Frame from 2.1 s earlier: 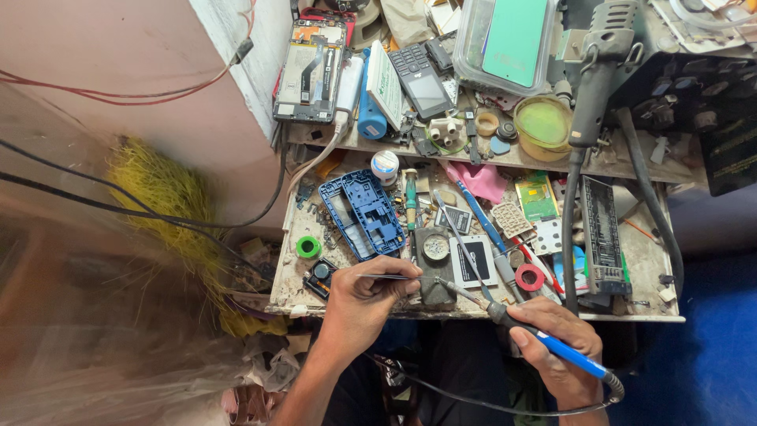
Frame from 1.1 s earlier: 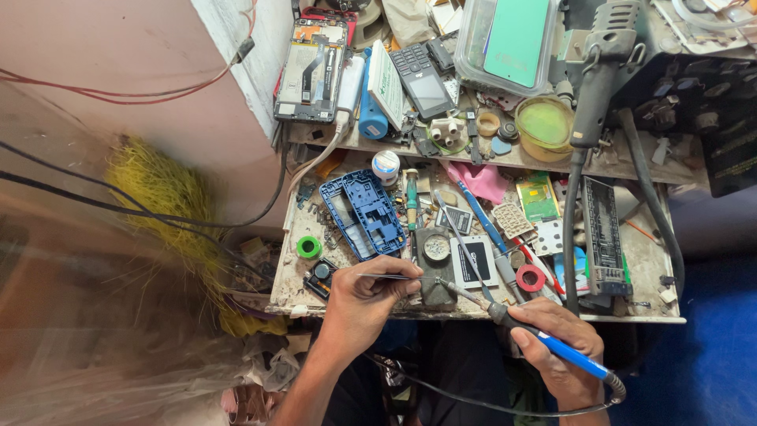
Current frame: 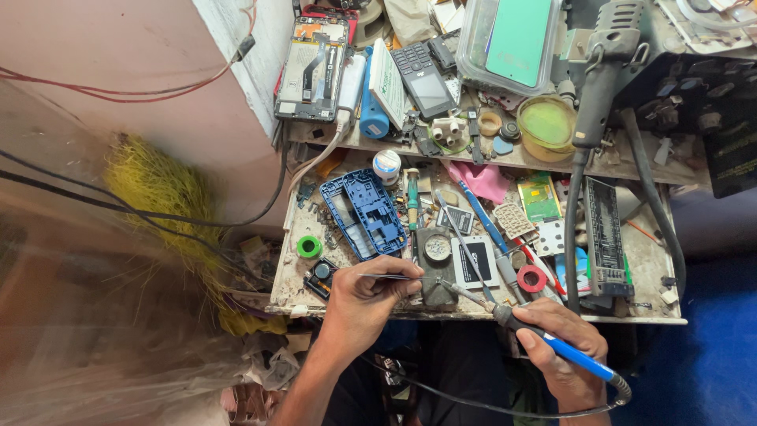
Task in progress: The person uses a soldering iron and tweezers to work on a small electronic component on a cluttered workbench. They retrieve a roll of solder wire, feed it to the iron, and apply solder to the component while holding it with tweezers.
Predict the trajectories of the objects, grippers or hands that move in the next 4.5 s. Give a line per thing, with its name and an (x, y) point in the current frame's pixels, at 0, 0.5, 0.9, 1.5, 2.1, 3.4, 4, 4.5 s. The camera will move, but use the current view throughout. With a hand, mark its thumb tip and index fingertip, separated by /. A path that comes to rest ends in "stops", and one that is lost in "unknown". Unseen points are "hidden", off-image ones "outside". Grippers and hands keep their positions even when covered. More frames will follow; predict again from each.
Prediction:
blue-handled soldering iron: (535, 333) (538, 333) (535, 332) (537, 333) (549, 320) (569, 349) (558, 347) (603, 332)
metal tweezers: (390, 277) (357, 286) (393, 290) (395, 290) (227, 340) (410, 251) (437, 244) hidden
left hand: (415, 285)/(419, 273) (389, 292)/(389, 280) (414, 299)/(415, 287) (414, 295)/(416, 282) (236, 359)/(230, 340) (430, 287)/(422, 287) (438, 288)/(440, 261) (497, 245)/(490, 250)
right hand: (520, 333)/(520, 310) (525, 331)/(524, 310) (519, 331)/(518, 309) (523, 330)/(521, 309) (543, 315)/(533, 296) (545, 345)/(548, 321) (535, 335)/(542, 318) (578, 342)/(581, 320)

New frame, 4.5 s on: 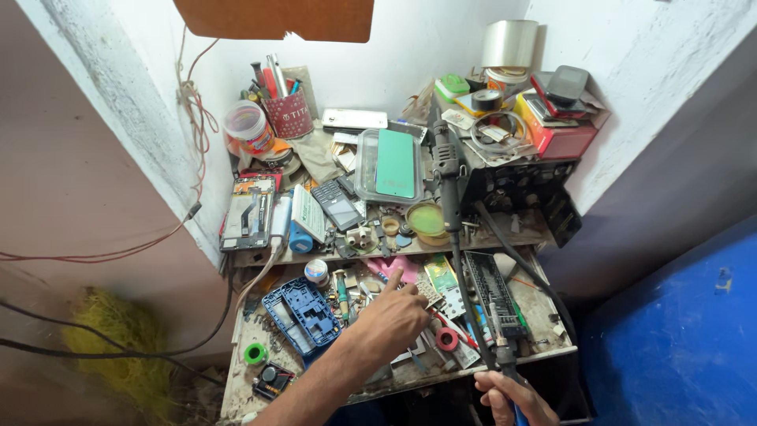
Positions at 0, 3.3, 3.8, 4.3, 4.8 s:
blue-handled soldering iron: (510, 376) (557, 379) (537, 399) outside outside
small red spool of solder wire: hidden (536, 35) (466, 356) outside outside
left hand: (415, 323)/(412, 329) (525, 29)/(529, 27) (449, 355)/(456, 337) outside outside
right hand: (495, 391)/(493, 371) (503, 382)/(513, 361) (495, 408)/(519, 377) outside outside

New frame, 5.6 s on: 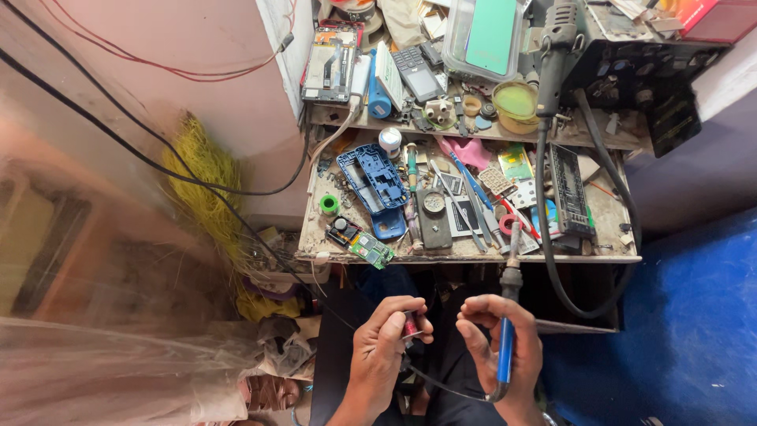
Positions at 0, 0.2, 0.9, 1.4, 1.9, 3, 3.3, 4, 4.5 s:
blue-handled soldering iron: (509, 310) (514, 308) (498, 303) (486, 304) (485, 303) (482, 299) (484, 299) (478, 299) (505, 264)
small red spool of solder wire: (410, 324) (411, 328) (414, 332) (400, 328) (403, 332) (389, 346) (395, 348) (406, 346) (417, 284)
left hand: (399, 314)/(423, 304) (400, 315)/(423, 307) (404, 320)/(428, 318) (433, 322)/(425, 304) (440, 318)/(440, 311) (414, 313)/(409, 305) (421, 320)/(417, 312) (434, 321)/(429, 313) (430, 257)/(425, 252)
right hand: (463, 328)/(489, 300) (464, 325)/(494, 296) (461, 316)/(481, 295) (455, 311)/(469, 303) (454, 314)/(469, 303) (451, 303)/(464, 291) (449, 318)/(467, 300) (447, 319)/(464, 301) (476, 273)/(490, 262)

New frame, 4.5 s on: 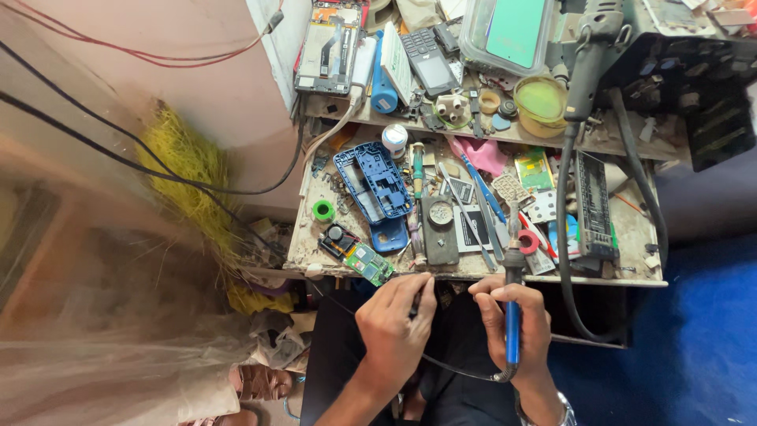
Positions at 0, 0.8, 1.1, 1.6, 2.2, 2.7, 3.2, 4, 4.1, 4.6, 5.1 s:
blue-handled soldering iron: (513, 290) (478, 261) (471, 262) (497, 269) (507, 293) (515, 298) (510, 293) (516, 299) (515, 299) (509, 297) (509, 299)
small red spool of solder wire: (413, 311) (349, 338) (342, 336) hidden hidden hidden hidden hidden hidden hidden hidden
left hand: (429, 280)/(424, 275) (365, 306)/(355, 302) (358, 302)/(348, 299) (420, 284)/(412, 277) (432, 252)/(425, 239) (429, 253)/(425, 237) (431, 252)/(425, 236) (425, 264)/(419, 253) stops
right hand: (479, 297)/(497, 287) (447, 260)/(462, 253) (441, 264)/(455, 256) (481, 283)/(498, 254) (497, 291)/(507, 272) (505, 293)/(510, 277) (501, 287)/(505, 273) (506, 294)/(506, 285) (503, 293)/(505, 282) (497, 293)/(499, 280) (496, 295)/(498, 280)

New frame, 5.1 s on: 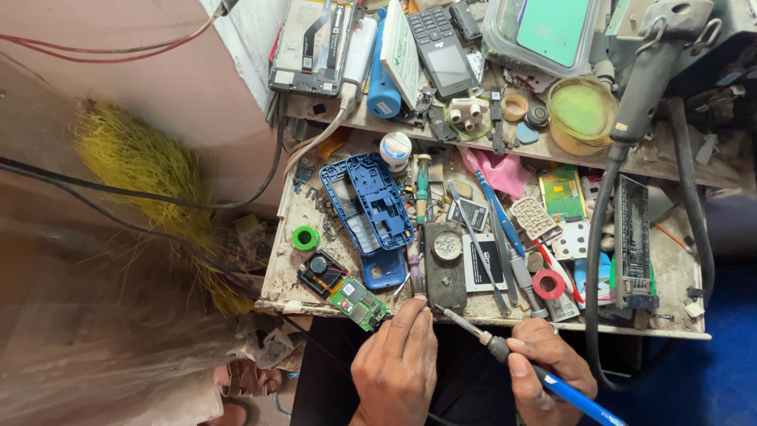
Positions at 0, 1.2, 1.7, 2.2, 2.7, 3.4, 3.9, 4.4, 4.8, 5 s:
blue-handled soldering iron: (529, 366) (534, 355) (532, 355) (533, 355) (531, 354) (537, 360) (535, 352) stops
left hand: (429, 319)/(422, 307) (437, 302)/(432, 284) (439, 303)/(434, 285) (438, 305)/(434, 283) (438, 306)/(434, 284) (440, 305)/(434, 284) (433, 305)/(430, 287) stops
right hand: (513, 358)/(517, 340) (520, 347)/(524, 330) (517, 346)/(523, 329) (517, 346)/(523, 329) (515, 346)/(521, 328) (527, 350)/(535, 336) (528, 340)/(533, 331) stops

